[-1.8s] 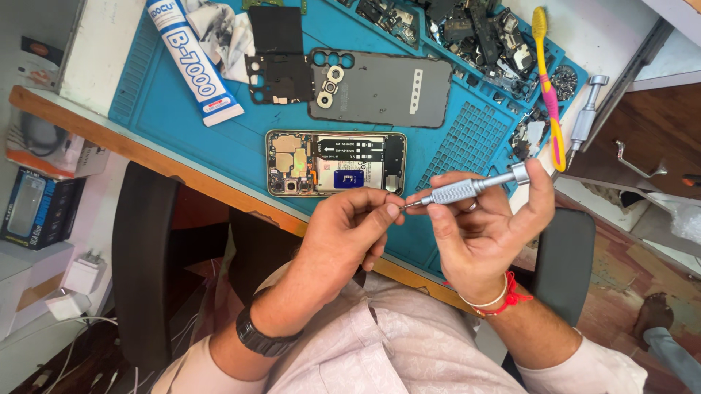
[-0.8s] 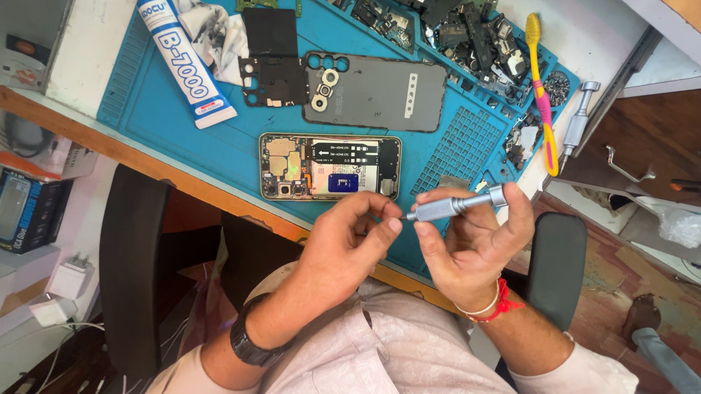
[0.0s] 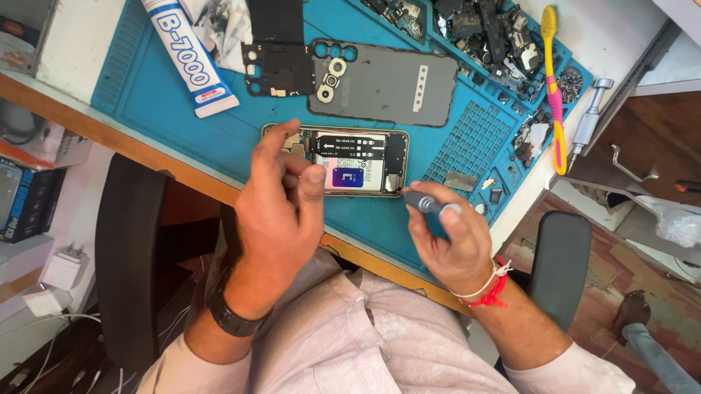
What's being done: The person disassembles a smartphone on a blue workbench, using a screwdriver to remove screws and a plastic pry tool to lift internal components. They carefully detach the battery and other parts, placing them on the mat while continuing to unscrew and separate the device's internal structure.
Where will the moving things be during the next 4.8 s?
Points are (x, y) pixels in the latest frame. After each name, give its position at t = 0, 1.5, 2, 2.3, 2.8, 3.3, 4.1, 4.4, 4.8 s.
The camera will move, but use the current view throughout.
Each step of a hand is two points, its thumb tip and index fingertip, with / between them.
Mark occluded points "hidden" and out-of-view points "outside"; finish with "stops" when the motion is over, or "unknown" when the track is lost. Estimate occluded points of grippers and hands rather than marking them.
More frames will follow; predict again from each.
silver precision screwdriver: (427, 204) (428, 215) (498, 179) (445, 122) (449, 93) (488, 124) (502, 123) (511, 123) (512, 122)
opened smartphone body: (337, 161) (339, 160) (353, 127) (199, 47) (320, 113) (337, 165) stops
black motherboard cover plate with flap: (278, 55) (278, 55) (278, 55) (278, 55) (278, 55) (278, 55) (281, 43) (330, 66) (391, 168)
left hand: (320, 163)/(289, 123) (310, 170)/(260, 153) (342, 159)/(264, 111) (191, 99)/(82, 36) (295, 112)/(315, 61) (360, 160)/(383, 133) (281, 84)/(269, 11) (300, 118)/(324, 53) (396, 200)/(395, 155)
right hand: (413, 205)/(448, 201) (423, 212)/(444, 219) (457, 189)/(552, 162) (417, 148)/(498, 99) (419, 121)/(499, 68) (466, 137)/(548, 90) (481, 139)/(561, 92) (495, 140)/(561, 84) (500, 136)/(558, 81)

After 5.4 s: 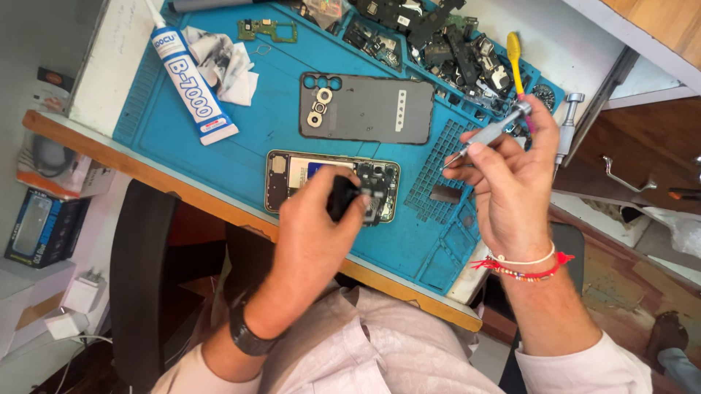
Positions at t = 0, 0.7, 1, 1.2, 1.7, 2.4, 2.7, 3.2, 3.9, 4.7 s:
silver precision screwdriver: (489, 134) (481, 137) (479, 137) (480, 137) (480, 130) (515, 97) (422, 207) (403, 207) (405, 235) (406, 253)
black motherboard cover plate with flap: (359, 194) (370, 189) (371, 188) (372, 188) (379, 186) (379, 185) (382, 186) (380, 188) (380, 190) (379, 194)
left hand: (362, 196)/(351, 177) (353, 221)/(375, 184) (359, 221)/(382, 179) (349, 216)/(377, 179) (353, 212)/(377, 180) (354, 214)/(376, 192) (358, 213)/(381, 187) (358, 218)/(379, 190) (362, 222)/(385, 198) (367, 220)/(388, 202)
right hand: (477, 148)/(526, 97) (466, 148)/(520, 88) (467, 155)/(518, 98) (468, 154)/(518, 97) (463, 144)/(522, 91) (475, 107)/(483, 93) (405, 215)/(413, 172) (406, 219)/(403, 183) (411, 236)/(399, 212) (425, 254)/(398, 222)

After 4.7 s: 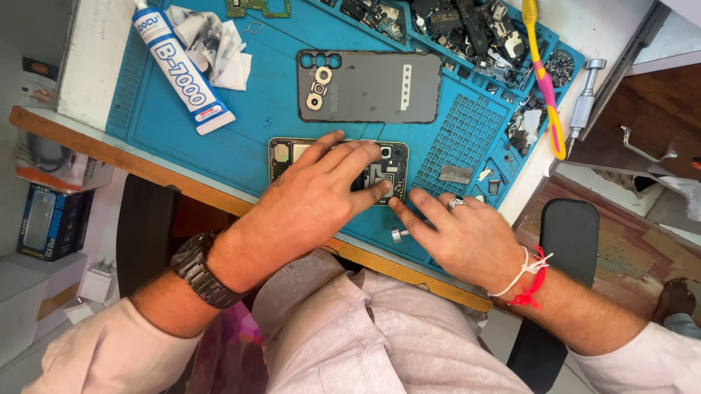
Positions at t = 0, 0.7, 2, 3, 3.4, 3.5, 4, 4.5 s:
silver precision screwdriver: (404, 233) (399, 236) (396, 232) (470, 79) (432, 81) (440, 74) (438, 90) (437, 92)
black motherboard cover plate with flap: (375, 173) (373, 174) (371, 169) (363, 160) stops
left hand: (361, 200)/(384, 181) (363, 201)/(384, 181) (362, 198)/(375, 182) (356, 199)/(369, 179) (354, 196)/(368, 170) stops
right hand: (424, 233)/(396, 202) (419, 235)/(392, 201) (403, 243)/(390, 202) (440, 101)/(462, 69) (415, 98)/(475, 42) (421, 90)/(484, 36) (414, 108)/(471, 41) (412, 109)/(471, 44)

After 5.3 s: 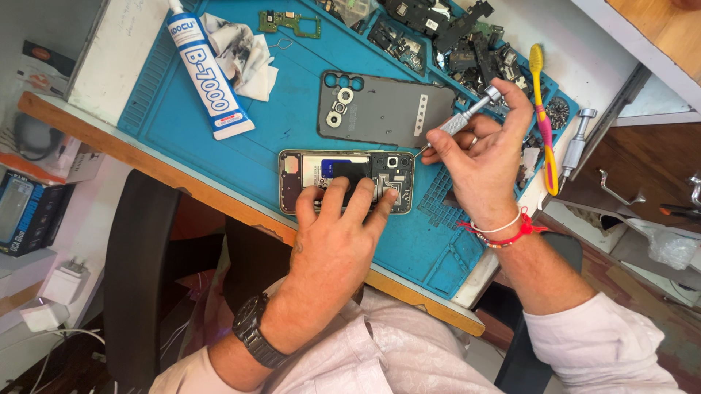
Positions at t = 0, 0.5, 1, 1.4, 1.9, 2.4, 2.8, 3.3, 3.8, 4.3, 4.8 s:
silver precision screwdriver: (458, 123) (462, 128) (435, 163) (432, 159) (430, 162) (434, 162) (456, 95) (444, 81) (424, 116) (419, 121) (392, 156)
left hand: (371, 225)/(389, 189) (371, 226)/(390, 190) (370, 225)/(389, 189) (370, 227)/(386, 189) (377, 229)/(386, 186) (387, 231)/(387, 190) (387, 230)/(390, 194) (387, 229)/(389, 194) (387, 227)/(388, 190) (387, 230)/(387, 189) (389, 233)/(384, 191)
right hand: (434, 134)/(495, 83) (432, 146)/(499, 101) (428, 165)/(450, 150) (426, 167)/(456, 147) (422, 169)/(447, 152) (425, 167)/(450, 149) (426, 124)/(493, 67) (417, 107)/(489, 48) (403, 138)/(460, 83) (398, 144)/(453, 89) (387, 166)/(404, 145)

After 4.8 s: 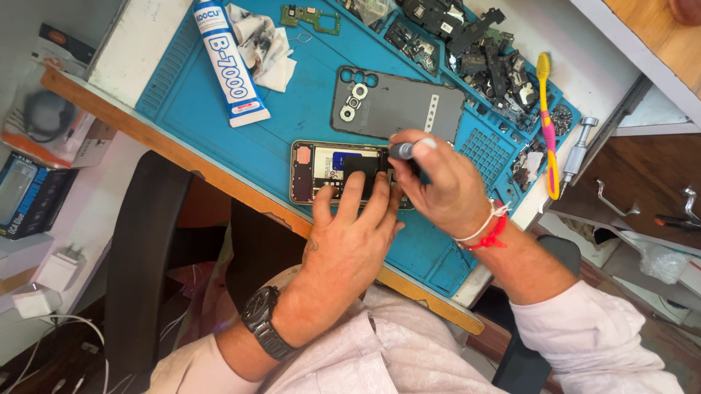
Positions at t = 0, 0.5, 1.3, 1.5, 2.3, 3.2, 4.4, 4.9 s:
silver precision screwdriver: (405, 150) (395, 149) (400, 150) (400, 151) (400, 141) (444, 122) (389, 188) (402, 191)
left hand: (396, 227)/(394, 185) (395, 225)/(394, 185) (382, 208)/(386, 180) (348, 150)/(357, 139) (371, 178)/(369, 172) (368, 195)/(377, 181) (374, 192)/(368, 179) (380, 130)/(378, 126)
right hand: (398, 161)/(420, 138) (396, 162)/(399, 145) (400, 158)/(414, 140) (400, 160)/(409, 144) (400, 151)/(414, 126) (419, 145)/(492, 95) (399, 187)/(399, 188) (402, 194)/(422, 193)

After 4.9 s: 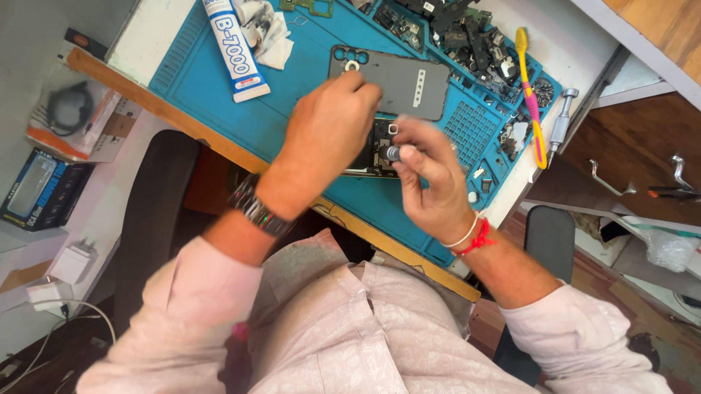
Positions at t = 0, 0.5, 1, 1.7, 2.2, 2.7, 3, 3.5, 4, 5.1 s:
silver precision screwdriver: (391, 153) (395, 161) (467, 108) (493, 98) (490, 99) (490, 112) (458, 127) (451, 127) (413, 161) (435, 153)
left hand: (371, 107)/(369, 104) (383, 99)/(382, 96) (389, 101)/(381, 99) (388, 144)/(385, 137) (394, 167)/(399, 159) (400, 158)/(404, 151) (402, 151)/(398, 146) (375, 139)/(371, 132) (371, 132)/(362, 128) (383, 140)/(378, 138)
right hand: (393, 162)/(406, 146) (393, 168)/(406, 154) (437, 127)/(504, 91) (469, 109)/(539, 73) (467, 113)/(538, 73) (466, 123)/(536, 84) (435, 142)/(502, 105) (431, 142)/(492, 104) (422, 171)/(428, 159) (425, 165)/(449, 140)

